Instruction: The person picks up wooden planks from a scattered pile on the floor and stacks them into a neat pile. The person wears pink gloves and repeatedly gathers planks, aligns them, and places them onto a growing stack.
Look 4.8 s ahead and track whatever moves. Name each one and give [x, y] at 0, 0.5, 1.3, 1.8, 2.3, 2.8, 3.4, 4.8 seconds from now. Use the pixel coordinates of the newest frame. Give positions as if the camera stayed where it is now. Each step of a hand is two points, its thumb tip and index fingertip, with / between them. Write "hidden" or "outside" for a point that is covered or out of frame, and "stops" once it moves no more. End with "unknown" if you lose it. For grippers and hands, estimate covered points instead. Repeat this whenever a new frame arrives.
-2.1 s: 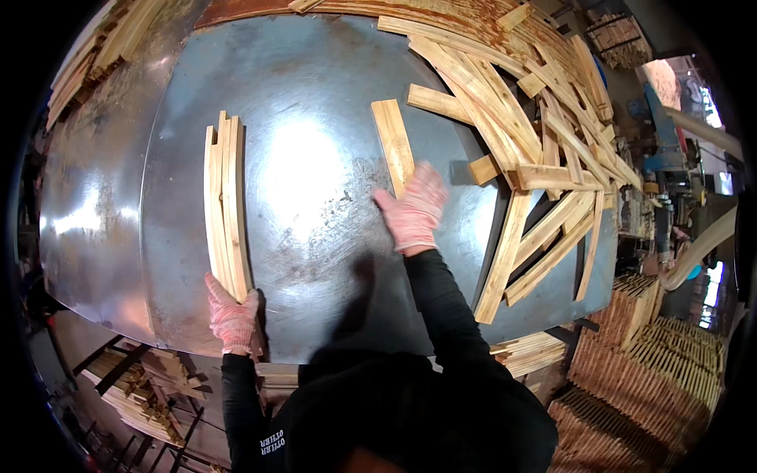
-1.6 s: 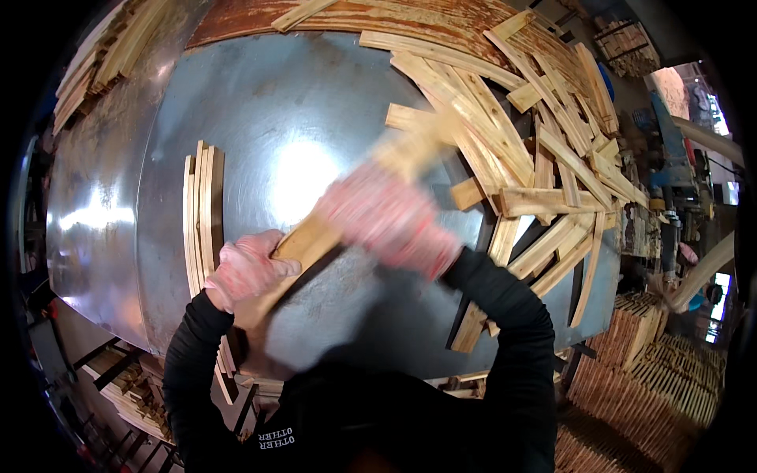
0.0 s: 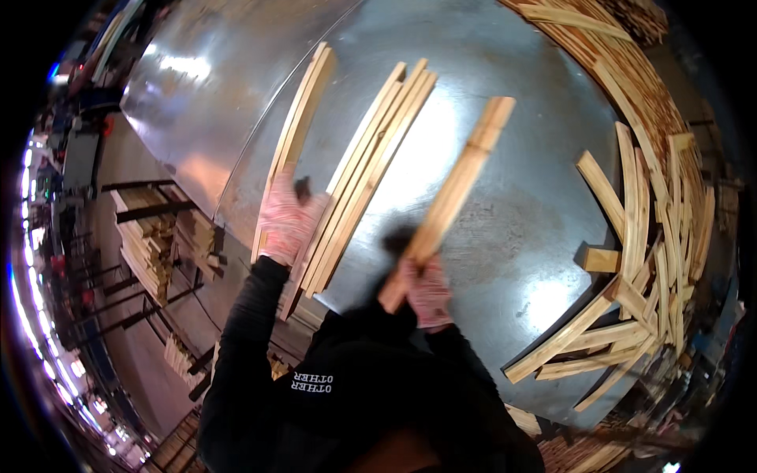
small bundle of wooden planks: [293, 136] [293, 136] [293, 136] [293, 139] [272, 145] [272, 145] [272, 145] [290, 135]
large stack of aligned planks: [363, 177] [354, 176] [338, 166] [374, 186] [382, 182] [346, 172] [385, 166] [341, 192]
knotty wooden plank: [452, 199] [377, 186] hidden hidden hidden hidden hidden hidden
left hand: [315, 197]/[283, 169] [339, 228]/[312, 196] [346, 233]/[334, 195] [284, 200]/[261, 167] [293, 198]/[273, 172] [304, 190]/[307, 196] [361, 214]/[322, 177] [278, 191]/[259, 163]
right hand: [411, 258]/[427, 244] [396, 122]/[424, 94] [457, 11]/[447, 26] [412, 178]/[447, 163] [374, 228]/[407, 204] [321, 239]/[357, 204] [629, 184]/[648, 162] [276, 222]/[282, 204]

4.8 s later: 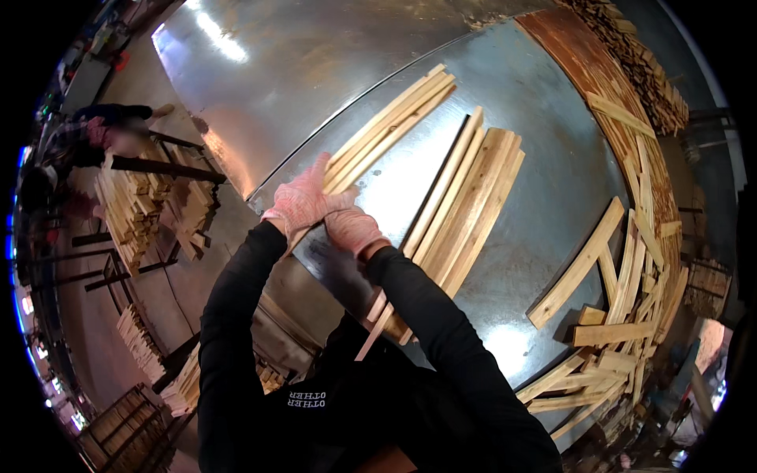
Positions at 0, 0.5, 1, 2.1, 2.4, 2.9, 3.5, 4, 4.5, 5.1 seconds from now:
small bundle of wooden planks: [373, 142] [275, 83] [284, 107] stops
large stack of aligned planks: [455, 231] [455, 231] [444, 221] [448, 214] [448, 214] [448, 214] [448, 214] [414, 184] [408, 209] [408, 209]
knotty pale plank: hidden hidden hidden [511, 272] [513, 261] [509, 259] [486, 247] hidden hidden hidden
long pale plank: hidden hidden hidden [639, 234] [624, 218] [602, 258] [500, 223] [421, 192] [461, 233] hidden
tan wooden plank: hidden hidden hidden hidden hidden hidden hidden hidden [589, 263] [526, 267]
light wooden plank: hidden hidden hidden hidden hidden hidden hidden hidden [625, 321] [607, 318]
left hand: [345, 196]/[321, 157] [243, 136]/[228, 116] [393, 241]/[383, 206] [499, 305]/[494, 302] [504, 296]/[499, 291] [506, 288]/[497, 284] [478, 278]/[467, 262] [369, 263]/[350, 224] [549, 265]/[549, 272] [515, 271]/[515, 263]
right hand: [323, 226]/[330, 208] [451, 292]/[477, 280] [398, 263]/[429, 252] [621, 273]/[645, 267] [612, 240]/[628, 233] [574, 292]/[594, 287] [639, 302]/[653, 307] [635, 232]/[646, 231] [577, 313]/[580, 303] [621, 297]/[628, 300]

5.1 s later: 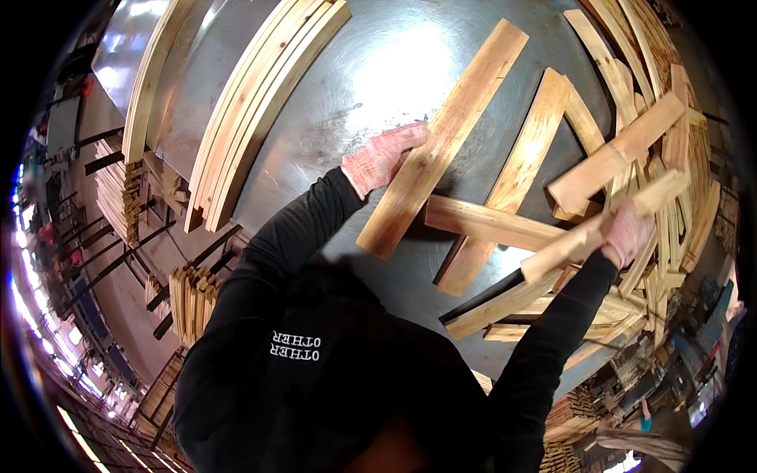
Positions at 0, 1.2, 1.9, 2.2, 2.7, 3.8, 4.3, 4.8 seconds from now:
large stack of aligned planks: [254, 104] [254, 104] [273, 95] [271, 97] [271, 97] [271, 97] [271, 97] [274, 102]
tan wooden plank: [445, 140] [419, 126] [295, 111] hidden hidden hidden hidden hidden
light wooden plank: [606, 227] [449, 179] hidden hidden hidden hidden hidden hidden
knotty pale plank: hidden hidden [613, 148] [601, 130] [433, 110] hidden hidden hidden
reddish wooden plank: hidden hidden hidden [628, 157] [535, 158] hidden hidden hidden
tan wooden plank: hidden hidden hidden hidden hidden [462, 98] [351, 89] [332, 95]
left hand: [422, 144]/[432, 137] [369, 155]/[372, 144] [249, 190]/[217, 167] [337, 167]/[316, 128] [442, 106]/[434, 92] [443, 121]/[472, 134] [325, 172]/[319, 155] [289, 163]/[264, 135]
right hand: [624, 198]/[638, 206] [459, 127]/[452, 127] [611, 180]/[645, 153] [616, 178]/[631, 171] [545, 84]/[539, 80] [571, 149]/[592, 117] [613, 157]/[643, 145] [571, 205]/[593, 169]

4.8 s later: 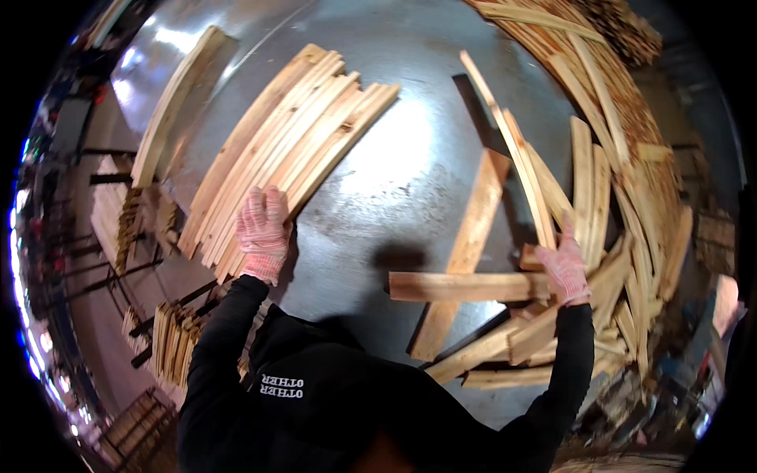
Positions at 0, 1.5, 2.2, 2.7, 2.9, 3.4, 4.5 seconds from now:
large stack of aligned planks: [282, 160] [289, 170] [291, 161] [297, 171] stops
light wooden plank: [530, 189] [388, 212] [342, 174] [330, 188] hidden hidden hidden
long pale plank: hidden hidden [529, 83] [459, 146] [446, 157] [376, 144] [343, 188]
pale wooden plank: hidden hidden [567, 148] [485, 251] [478, 199] [370, 168] [373, 197]
reddish wooden plank: hidden hidden hidden hidden hidden [556, 148] [451, 243]
left hand: [289, 216]/[272, 187] [293, 247]/[272, 211] [284, 258]/[268, 215] [432, 221]/[439, 205] [420, 235]/[417, 222] [317, 251]/[298, 219] [347, 261]/[339, 221]
right hand: [536, 253]/[555, 219] [369, 230]/[374, 220] [568, 183]/[588, 155] [495, 221]/[488, 222] [474, 192]/[481, 176] [572, 215]/[601, 197] [384, 308]/[393, 290]

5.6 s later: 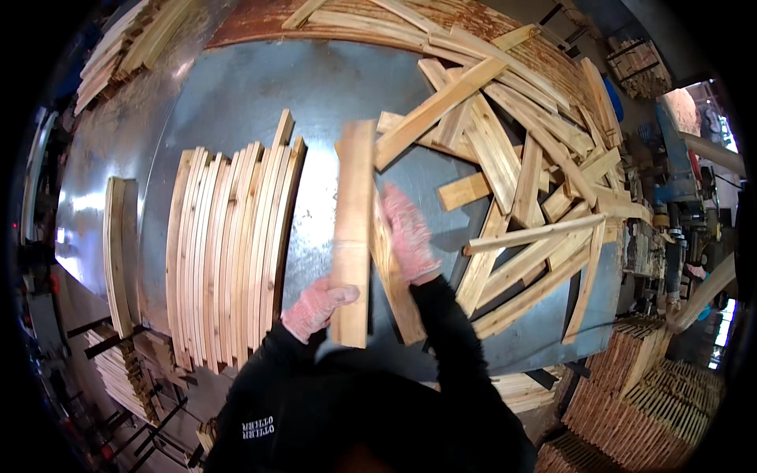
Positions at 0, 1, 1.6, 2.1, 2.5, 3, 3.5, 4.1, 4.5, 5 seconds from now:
large stack of aligned planks: [227, 251] [227, 251] [227, 251] [227, 251] [227, 251] [237, 253] [242, 237] [234, 248] [238, 251] [217, 244]
long tan plank: [438, 109] [446, 100] [307, 246] [292, 256] hidden hidden hidden hidden hidden hidden
brown wooden plank: hidden [477, 285] [382, 228] [403, 262] [371, 258] [314, 210] hidden hidden hidden hidden
wide orange-tan plank: [384, 254] [384, 254] [384, 263] [382, 259] [337, 228] [137, 128] [143, 111] hidden hidden hidden
left hand: [348, 291]/[351, 286] [395, 172]/[396, 154] [308, 341]/[283, 317] [364, 326]/[359, 308] [319, 324]/[303, 303] [138, 203]/[130, 203] [134, 156]/[127, 157] [182, 229]/[171, 223] [198, 219]/[183, 196] [145, 191]/[156, 178]
right hand: [395, 206]/[398, 181] [496, 291]/[528, 248] [402, 290]/[426, 244] [402, 282]/[374, 271] [360, 275]/[361, 262] [297, 260]/[327, 239] [321, 270]/[344, 263] [310, 242]/[330, 235] [319, 214]/[339, 192] [314, 173]/[315, 162]

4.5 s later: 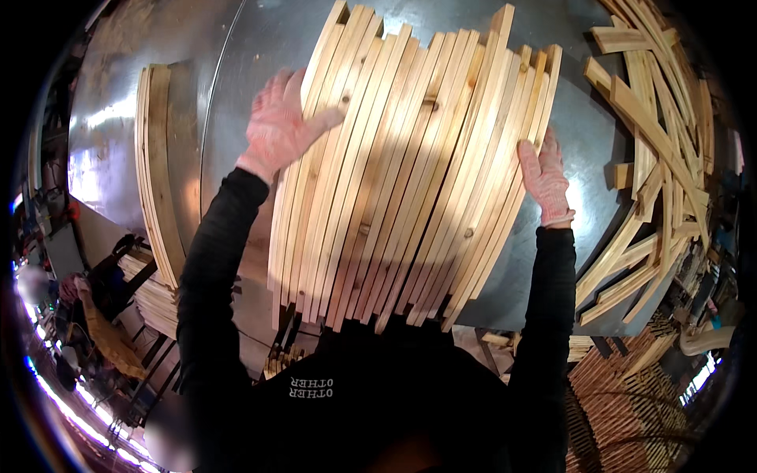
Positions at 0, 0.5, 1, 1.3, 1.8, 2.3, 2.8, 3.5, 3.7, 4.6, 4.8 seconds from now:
small bundle of wooden planks: [154, 175] [154, 175] [154, 175] [154, 175] [154, 175] [156, 142] [146, 141] [154, 125] stops
large stack of aligned planks: [402, 171] [411, 183] [354, 105] [360, 155] [353, 184] [335, 184] [324, 175] [243, 159] [242, 152] [85, 278] [85, 278]
left hand: [332, 118]/[298, 81] [261, 66]/[275, 46] [121, 72]/[188, 21] [281, 192]/[278, 158] [270, 233]/[247, 207] [172, 223]/[149, 218] [144, 169]/[130, 170] [208, 157]/[218, 152] [254, 165]/[221, 153] [175, 220]/[184, 173] [154, 181]/[152, 161]
right hand: [516, 148]/[536, 127] [585, 130]/[565, 104] [619, 116]/[595, 39] [480, 191]/[485, 143] [474, 200]/[488, 170] [476, 205]/[505, 161] [463, 184]/[501, 143] [460, 151]/[501, 119] [390, 15]/outside outside [273, 56]/[297, 23]

